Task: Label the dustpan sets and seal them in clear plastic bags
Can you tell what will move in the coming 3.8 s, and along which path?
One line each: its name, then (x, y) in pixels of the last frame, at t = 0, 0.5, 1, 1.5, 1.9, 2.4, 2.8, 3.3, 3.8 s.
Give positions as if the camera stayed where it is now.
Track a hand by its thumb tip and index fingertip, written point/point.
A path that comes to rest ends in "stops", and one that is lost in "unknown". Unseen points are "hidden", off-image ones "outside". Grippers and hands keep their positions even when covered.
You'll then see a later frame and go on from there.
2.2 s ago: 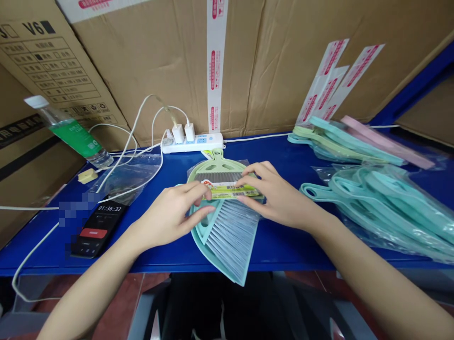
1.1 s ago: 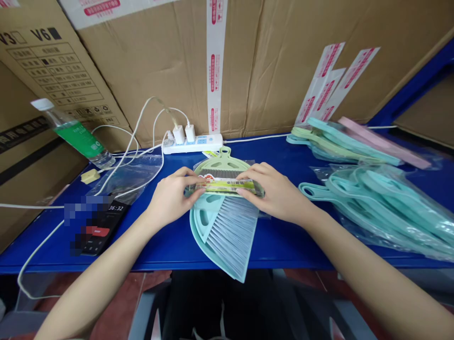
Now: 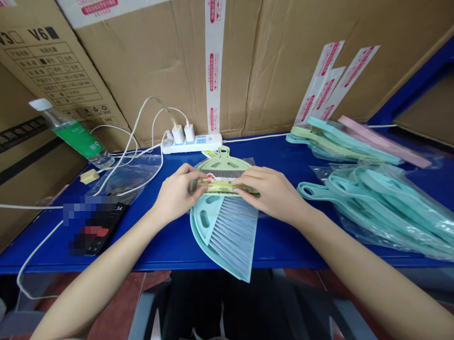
bagged light green dustpan set: (223, 174) (224, 173) (224, 173) (225, 173) (226, 172) (226, 172) (230, 171) (228, 162) (221, 166)
left hand: (204, 186)/(207, 179) (206, 186)/(209, 184) (207, 193)/(210, 194) (210, 231)/(214, 203) (204, 194)/(203, 201) (206, 181)/(203, 174) (204, 179)/(200, 165) (200, 171)/(194, 155) (212, 176)/(192, 157)
right hand: (235, 187)/(232, 189) (240, 185)/(232, 192) (240, 190)/(231, 196) (241, 193)/(237, 196) (243, 184)/(245, 201) (246, 184)/(242, 185) (249, 179)/(240, 172) (249, 173)/(251, 151) (235, 178)/(242, 165)

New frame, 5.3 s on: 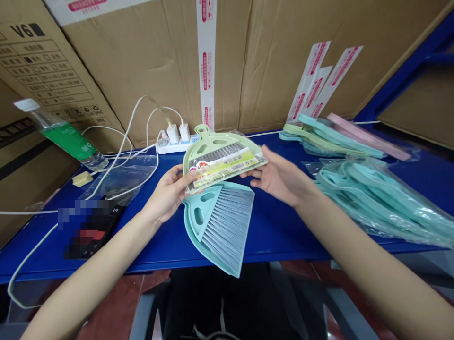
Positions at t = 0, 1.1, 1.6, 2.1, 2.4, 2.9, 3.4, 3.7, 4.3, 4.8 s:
bagged light green dustpan set: (221, 156) hidden hidden (413, 179) stops
teal dustpan and brush set: (216, 222) (219, 220) (216, 218) (216, 217) (211, 209) stops
yellow printed label card: (206, 152) (206, 152) (206, 152) (206, 152) (206, 152) (211, 158) (217, 169) (214, 185) (221, 201) (222, 201)
left hand: (201, 173)/(195, 169) (201, 189)/(206, 191) (196, 192)/(202, 187) (192, 191)/(199, 184) (188, 190)/(188, 188) (188, 191)/(185, 191) (185, 192)/(195, 185) (187, 190)/(194, 179) (214, 210)/(218, 198) (214, 209)/(217, 196)

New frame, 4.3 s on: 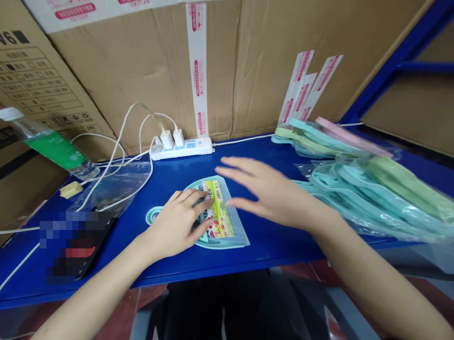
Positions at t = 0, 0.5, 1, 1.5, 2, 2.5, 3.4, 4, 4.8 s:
bagged light green dustpan set: (401, 181) (401, 181) (428, 178) (423, 185) (358, 167) stops
teal dustpan and brush set: (208, 213) (208, 213) (208, 213) (208, 213) (208, 213) (208, 213) (208, 213) (208, 213) (210, 202)
clear plastic bag: (117, 186) (117, 186) (117, 186) (117, 186) (117, 186) (117, 186) (103, 194) (112, 189) (151, 175)
left hand: (211, 218)/(215, 204) (212, 216)/(214, 202) (212, 217)/(214, 202) (212, 216)/(214, 201) (212, 217)/(214, 199) (207, 215)/(216, 194) (151, 184)/(152, 180) (135, 189)/(142, 185) (150, 195)/(162, 201)
right hand: (231, 200)/(219, 171) (331, 187)/(383, 140) (328, 180)/(316, 167) (316, 178)/(315, 154) (262, 189)/(260, 153) (219, 228)/(203, 194) (224, 183)/(216, 174) (228, 176)/(230, 183) (224, 192)/(225, 160)

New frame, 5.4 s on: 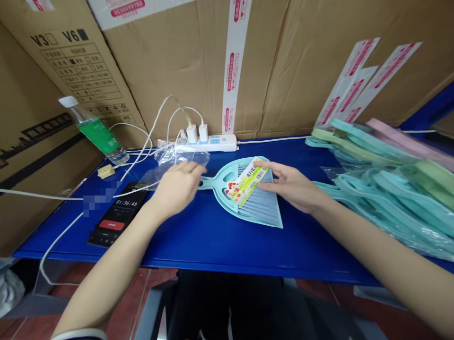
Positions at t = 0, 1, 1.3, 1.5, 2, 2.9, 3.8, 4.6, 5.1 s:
teal dustpan and brush set: (240, 192) (236, 186) (240, 189) (242, 188) (247, 181) (235, 193) (231, 193) (217, 194) (203, 193)
yellow printed label card: (245, 183) (255, 188) (258, 186) (260, 185) (266, 178) (251, 191) (248, 192) (233, 192) (216, 193)
clear plastic bag: (174, 162) (167, 175) (167, 175) (178, 176) (176, 172) (196, 187) (200, 196) (206, 197) (211, 199)
left hand: (197, 181)/(204, 177) (247, 233)/(254, 210) (212, 187)/(221, 177) (177, 176)/(178, 175) (179, 179)/(179, 181) (225, 191)/(224, 196) (183, 184)/(182, 188) (169, 180)/(170, 185) (155, 178)/(156, 181)
right hand: (253, 186)/(247, 164) (248, 184)/(246, 166) (251, 186)/(249, 164) (254, 183)/(262, 155) (261, 177)/(261, 149) (247, 187)/(245, 165) (245, 188)/(245, 167) (247, 180)/(251, 164) (244, 190)/(242, 169)

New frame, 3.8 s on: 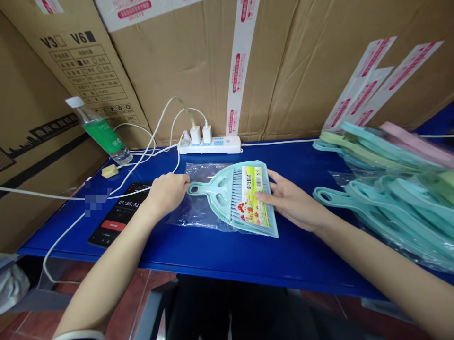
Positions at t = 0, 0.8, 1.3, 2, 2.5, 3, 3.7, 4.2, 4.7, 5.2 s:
teal dustpan and brush set: (234, 196) (220, 197) (206, 195) (204, 185) (204, 190) (228, 203) (240, 191) stops
yellow printed label card: (253, 196) (236, 196) (219, 196) (223, 186) (220, 190) (241, 212) (243, 206) (246, 206) (240, 200) (241, 202)
clear plastic bag: (202, 198) (209, 200) (214, 202) (226, 202) (220, 202) (241, 229) (243, 210) stops
left hand: (186, 186)/(185, 190) (172, 182)/(172, 187) (158, 180)/(159, 182) (231, 225)/(235, 208) (226, 233)/(244, 252) (236, 267)/(231, 301) (231, 228)/(230, 222) (235, 216)/(242, 216) (240, 229)/(251, 214) (243, 229)/(246, 212)
right hand: (249, 192)/(250, 170) (251, 184)/(256, 167) (248, 194)/(246, 171) (249, 195)/(244, 171) (268, 178)/(260, 162) (256, 192)/(245, 183) (260, 222)/(265, 215) (266, 212)/(277, 221) (261, 216)/(271, 218) (262, 212)/(267, 219)

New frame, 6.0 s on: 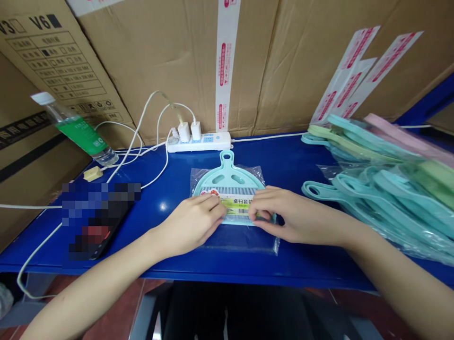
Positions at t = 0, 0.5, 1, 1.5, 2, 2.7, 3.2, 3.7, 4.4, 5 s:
clear plastic bag: (232, 211) (232, 210) (232, 210) (230, 211) (231, 211) (232, 205) (231, 200) stops
left hand: (221, 217)/(220, 219) (211, 224)/(212, 229) (192, 224)/(200, 232) (183, 221)/(199, 230) (195, 240)/(196, 237) (203, 236)/(207, 219) (215, 224)/(211, 229) (211, 211)/(208, 218) (206, 203)/(208, 199) (208, 206)/(230, 209)
right hand: (256, 219)/(262, 229) (258, 226)/(264, 235) (260, 220)/(260, 230) (257, 224)/(269, 234) (279, 264)/(270, 235) (270, 231)/(271, 235) (260, 227)/(275, 236) (254, 209)/(255, 216) (255, 208)/(244, 208) (262, 203)/(240, 211)

